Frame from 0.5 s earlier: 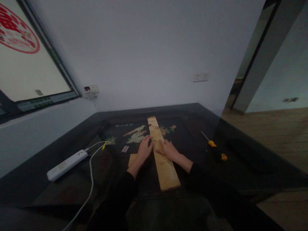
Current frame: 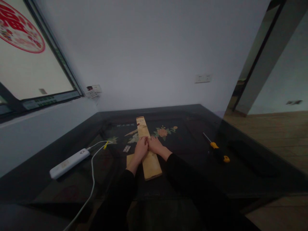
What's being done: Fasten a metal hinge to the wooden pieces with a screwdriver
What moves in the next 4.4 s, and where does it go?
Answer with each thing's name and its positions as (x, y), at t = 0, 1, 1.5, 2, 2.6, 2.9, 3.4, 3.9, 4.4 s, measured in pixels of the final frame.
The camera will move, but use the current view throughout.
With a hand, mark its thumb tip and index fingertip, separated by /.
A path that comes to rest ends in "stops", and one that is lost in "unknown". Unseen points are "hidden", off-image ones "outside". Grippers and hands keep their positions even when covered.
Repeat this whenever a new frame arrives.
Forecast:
yellow and black screwdriver: (215, 148) (214, 146) (214, 145) (192, 138) (163, 134) (160, 134) (128, 132) (129, 136) (130, 135)
left hand: (147, 142)/(149, 138) (133, 141)/(135, 137) (133, 142)/(135, 138) (131, 140)/(134, 136) (161, 139)/(159, 134) (161, 140)/(161, 136) (127, 135)/(128, 133) (126, 138)/(125, 137) (128, 138)/(126, 135)
right hand: (149, 144)/(148, 138) (195, 141)/(195, 137) (211, 147)/(209, 139) (191, 139)/(187, 134) (165, 133)/(163, 128) (161, 136)/(159, 129) (157, 146)/(155, 141) (151, 164)/(149, 150) (150, 177)/(146, 160)

